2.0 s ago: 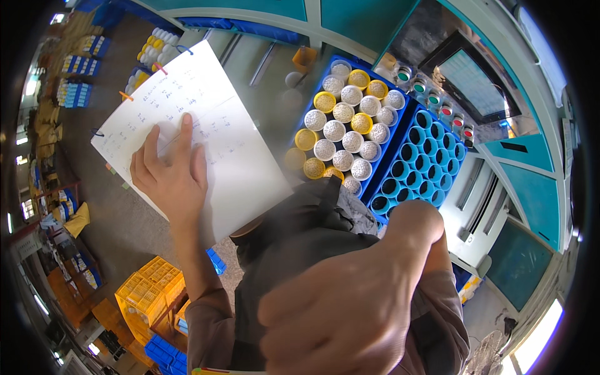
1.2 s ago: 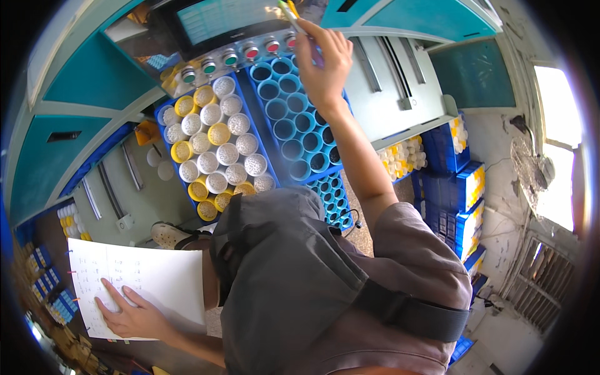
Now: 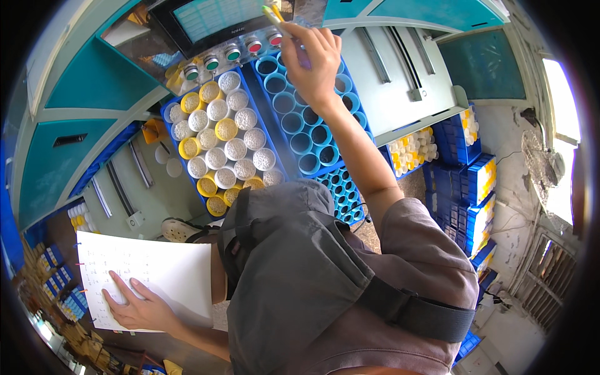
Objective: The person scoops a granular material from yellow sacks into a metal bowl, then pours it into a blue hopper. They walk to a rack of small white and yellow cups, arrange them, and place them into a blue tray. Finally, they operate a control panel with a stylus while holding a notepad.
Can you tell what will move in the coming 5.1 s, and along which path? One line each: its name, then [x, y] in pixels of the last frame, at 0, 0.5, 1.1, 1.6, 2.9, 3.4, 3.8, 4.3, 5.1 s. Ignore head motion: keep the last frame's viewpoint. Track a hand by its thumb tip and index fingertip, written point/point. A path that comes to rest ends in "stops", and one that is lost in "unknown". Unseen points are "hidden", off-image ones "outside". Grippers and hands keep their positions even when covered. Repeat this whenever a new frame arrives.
purple and yellow stylus pen: [288, 34] [297, 24] [289, 29] [291, 33] [300, 23] [297, 29] [297, 21] [274, 20] [275, 27]
right hand: [283, 39]/[282, 28] [291, 26]/[291, 14] [286, 33]/[286, 23] [287, 41]/[286, 30] [295, 28]/[296, 18] [296, 34]/[296, 21] [291, 26]/[294, 15] [269, 27]/[270, 13] [270, 33]/[270, 18]

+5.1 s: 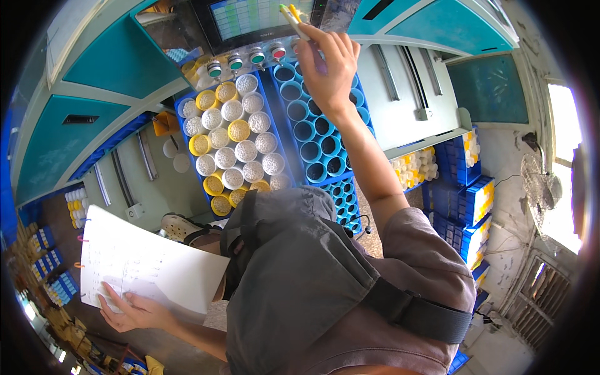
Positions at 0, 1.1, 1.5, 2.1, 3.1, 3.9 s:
white ring-bound notepad: [148, 267] [159, 258] [86, 256] [41, 69] stops
purple and yellow stylus pen: [305, 37] [349, 305] [360, 321] [343, 41] [289, 40] [268, 44]
left hand: [122, 293]/[103, 282] [143, 302]/[147, 313] [83, 298]/[86, 284] [67, 189]/[61, 185] [118, 233]/[110, 228] [161, 223]/[149, 211]
right hand: [299, 41]/[302, 27] [364, 350]/outside [378, 355]/outside [335, 51]/[342, 32] [287, 48]/[287, 29] [263, 51]/[263, 33]

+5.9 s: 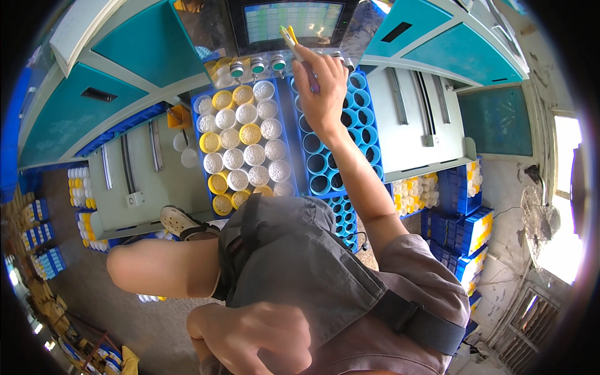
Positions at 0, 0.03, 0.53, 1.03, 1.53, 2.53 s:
purple and yellow stylus pen: [300, 58] [299, 58] [299, 63] [317, 50] [317, 55] [351, 53]
left hand: outside outside [290, 336]/[255, 326] [316, 357]/outside [229, 344]/[218, 365] [183, 223]/[180, 217]
right hand: [296, 63]/[299, 46] [295, 64]/[298, 47] [292, 69]/[296, 53] [311, 58]/[316, 44] [316, 68]/[316, 66] [339, 62]/[352, 48]

